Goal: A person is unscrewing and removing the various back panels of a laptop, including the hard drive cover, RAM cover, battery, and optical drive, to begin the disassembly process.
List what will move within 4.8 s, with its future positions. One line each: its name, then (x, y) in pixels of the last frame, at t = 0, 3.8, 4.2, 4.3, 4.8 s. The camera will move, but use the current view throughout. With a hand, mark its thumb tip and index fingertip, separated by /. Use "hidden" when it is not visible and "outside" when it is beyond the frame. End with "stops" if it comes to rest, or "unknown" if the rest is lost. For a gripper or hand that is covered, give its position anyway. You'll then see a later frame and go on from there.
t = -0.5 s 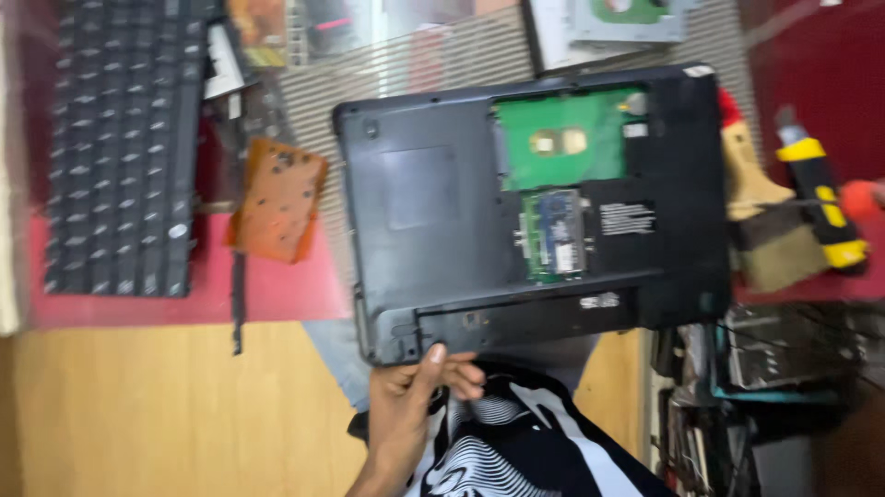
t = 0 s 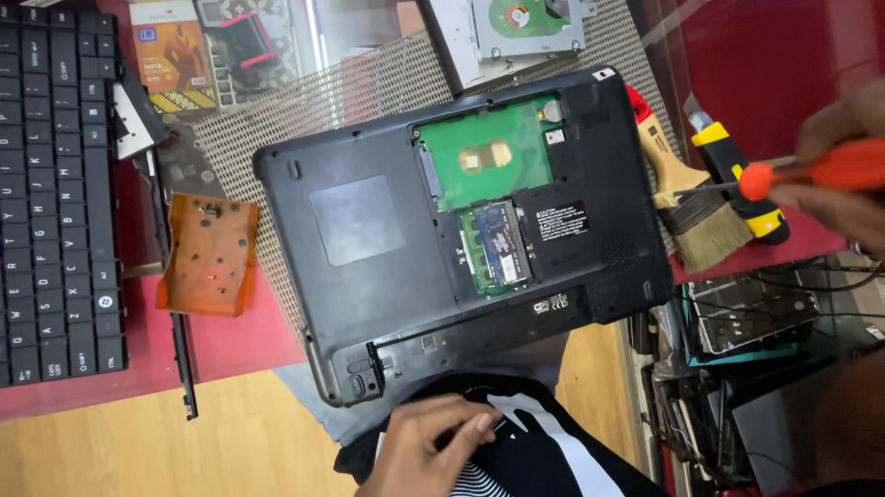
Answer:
orange and black screwdriver: (781, 177) hidden (764, 167) (765, 167) (758, 178)
left hand: (489, 426)/(503, 425) (456, 357)/(493, 316) (457, 357)/(494, 316) (458, 357)/(494, 315) (464, 359)/(494, 318)

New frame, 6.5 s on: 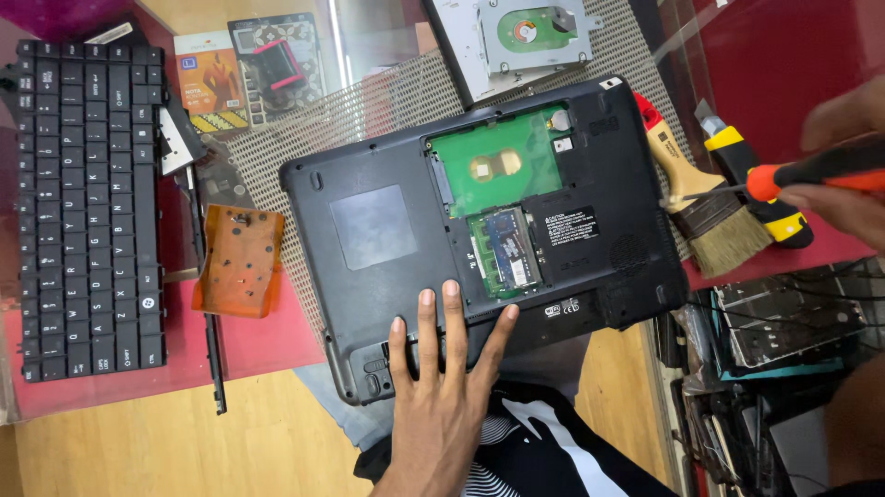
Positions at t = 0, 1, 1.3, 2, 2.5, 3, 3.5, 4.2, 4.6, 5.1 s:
black laptop: (484, 237) (484, 237) (484, 237) (483, 246) (484, 251) (528, 251) (596, 281) (511, 264) (481, 250) (477, 250)
orange and black screwdriver: (784, 179) (538, 144) (432, 129) (386, 113) (365, 116) (508, 23) (839, 222) (686, 346) (644, 333) (633, 326)
left hand: (494, 359)/(514, 318) (532, 423)/(543, 390) (501, 367)/(558, 385) (490, 359)/(551, 391) (497, 360)/(555, 388) (506, 402)/(515, 419) (447, 267)/(430, 255) (513, 163)/(474, 142) (476, 159)/(457, 124) (463, 159)/(446, 121)

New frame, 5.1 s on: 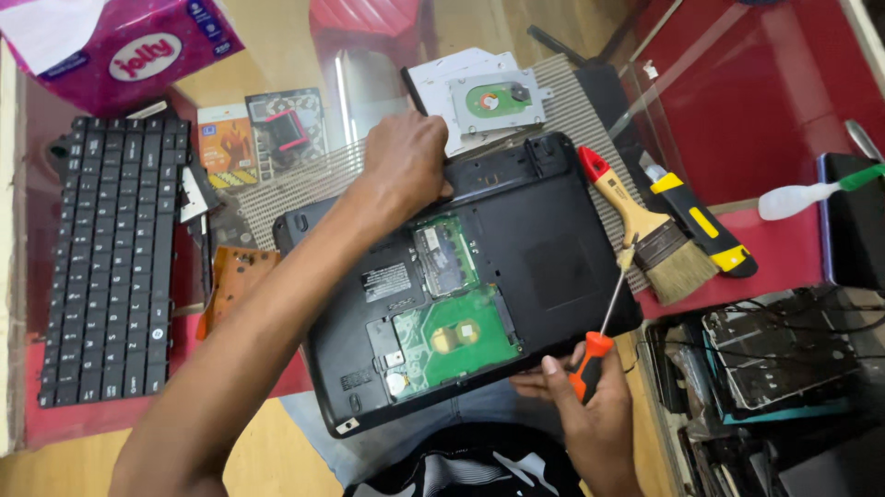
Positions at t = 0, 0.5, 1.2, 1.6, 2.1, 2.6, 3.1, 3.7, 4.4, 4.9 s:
black laptop: (459, 280) (434, 280) (436, 276) (440, 266) (468, 282) (458, 275) stops
orange and black screwdriver: (599, 344) (693, 269) (632, 228) (631, 225) (634, 218) (647, 227) (638, 212) (648, 252) (525, 340) (512, 339)
small screw: hidden hidden hidden hidden hidden hidden hidden (287, 318) (363, 337) (365, 336)
left hand: (444, 201)/(428, 169) (370, 211)/(337, 229) (354, 306)/(310, 276) (341, 288)/(347, 208) (290, 269)/(294, 238) (182, 324)/(177, 320) (214, 307)/(213, 311) (293, 331)/(279, 326) (346, 345)/(365, 337) (355, 342)/(368, 343)
right hand: (552, 370)/(568, 370) (628, 284)/(638, 300) (599, 258)/(626, 260) (590, 250)/(620, 253) (603, 244)/(631, 249) (623, 229)/(635, 247) (616, 228)/(630, 239) (610, 256)/(634, 273) (536, 370)/(550, 345) (518, 362)/(544, 345)

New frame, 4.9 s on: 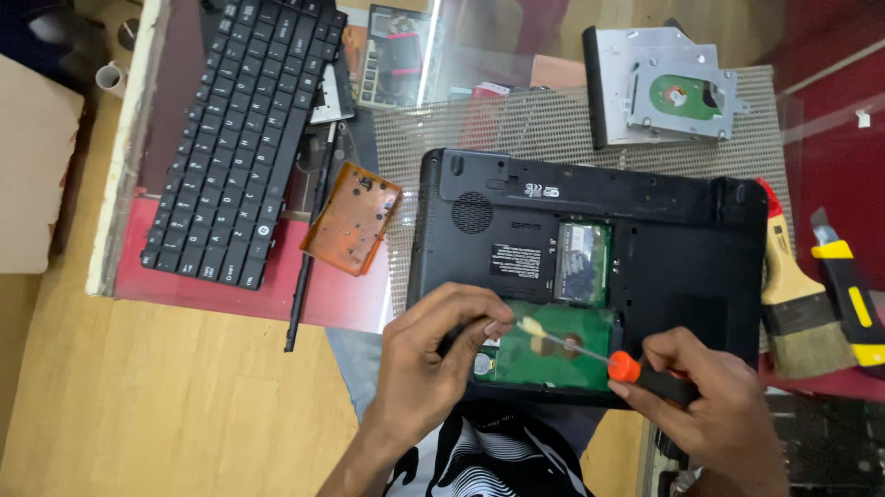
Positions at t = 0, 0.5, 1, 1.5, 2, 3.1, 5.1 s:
black laptop: (588, 283) (588, 283) (588, 283) (588, 283) (588, 283) (597, 285) (555, 275)
orange and black screwdriver: (618, 364) (619, 363) (622, 380) (733, 322) (813, 329) (813, 374) (587, 392)
small screw: (509, 322) (516, 308) (524, 336) hidden hidden hidden hidden
left hand: (497, 324)/(510, 329) (511, 330)/(511, 309) (507, 338)/(517, 347) (501, 406)/(538, 381) unknown
right hand: (619, 390)/(654, 384) (617, 394)/(654, 391) (623, 407)/(653, 400) (764, 360)/(791, 352) (835, 380)/(852, 338) (744, 395)/(782, 388) (618, 422)/(649, 381)

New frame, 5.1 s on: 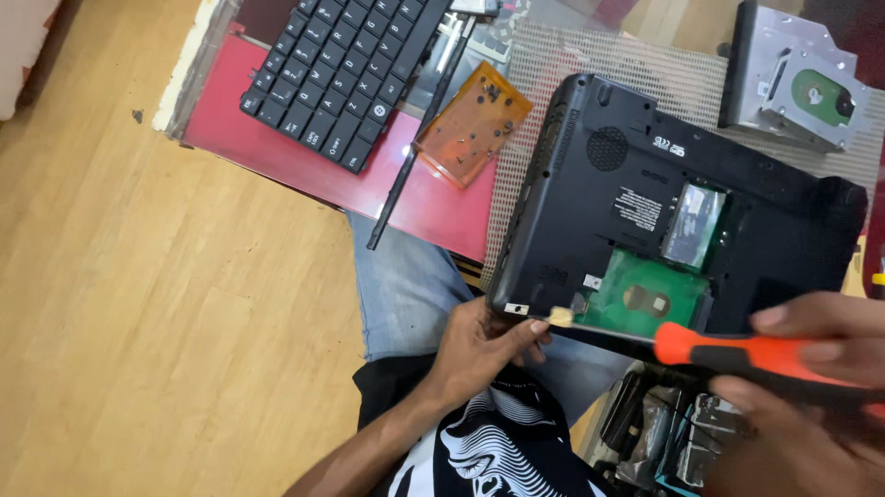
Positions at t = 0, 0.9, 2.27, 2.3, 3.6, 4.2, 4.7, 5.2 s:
black laptop: (675, 235) (690, 247) stops
orange and black screwdriver: (698, 349) (595, 360) (704, 398) (702, 389) (673, 375) (684, 382) (693, 404) (637, 339)
left hand: (545, 331)/(540, 337) (519, 357)/(512, 345) (572, 342)/(589, 342) (572, 341)/(591, 343) (565, 342)/(570, 297) (545, 327)/(552, 291) (572, 346)/(569, 295) (522, 321)/(542, 273)
right hand: (728, 382)/(783, 346) (547, 410)/(636, 371) (679, 460)/(757, 404) (666, 467)/(742, 377) (682, 386)/(645, 372) (689, 362)/(656, 341) (681, 377)/(654, 351) (657, 375)/(595, 346)

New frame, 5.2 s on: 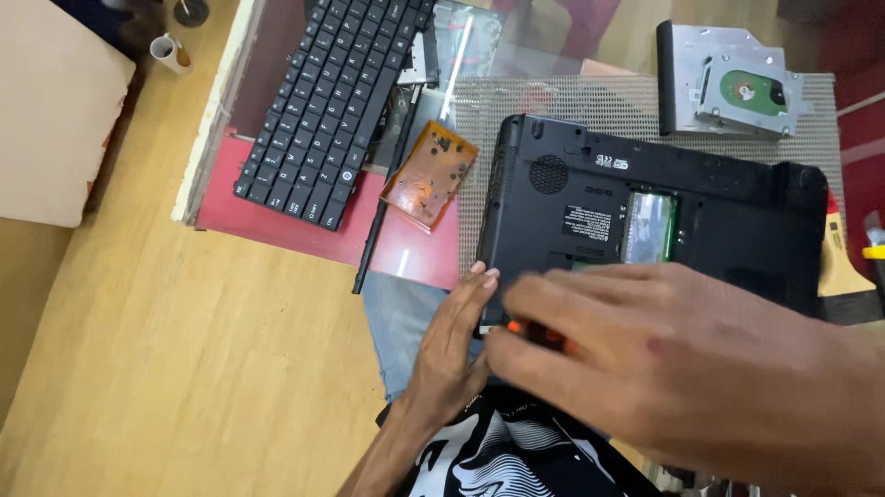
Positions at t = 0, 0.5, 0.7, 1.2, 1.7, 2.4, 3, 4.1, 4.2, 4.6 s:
orange and black screwdriver: (534, 333) (533, 343) (531, 350) (678, 262) (466, 290) (466, 283) (488, 284) (572, 282) (570, 278) (551, 280)
hard drive in metal caddy: (750, 94) (750, 94) (750, 94) (750, 94) (756, 92) (765, 89) (877, 274) (658, 303) (656, 306) (636, 306)
left hand: (493, 338)/(493, 291) (497, 346)/(491, 288) (499, 337)/(492, 289) (529, 377)/(487, 294) (486, 299)/(496, 299) (482, 290)/(493, 295) (513, 293)/(516, 299) (617, 303)/(612, 297) (609, 291)/(608, 286) (560, 291)/(586, 278)
right hand: (555, 362)/(499, 344) (520, 377)/(501, 359) (540, 381)/(494, 353) (644, 327)/(645, 273) (665, 319)/(650, 279) (761, 144)/(771, 58) (813, 326)/outside (708, 316)/(696, 310) (704, 320)/(691, 318) (688, 342)/(674, 328)

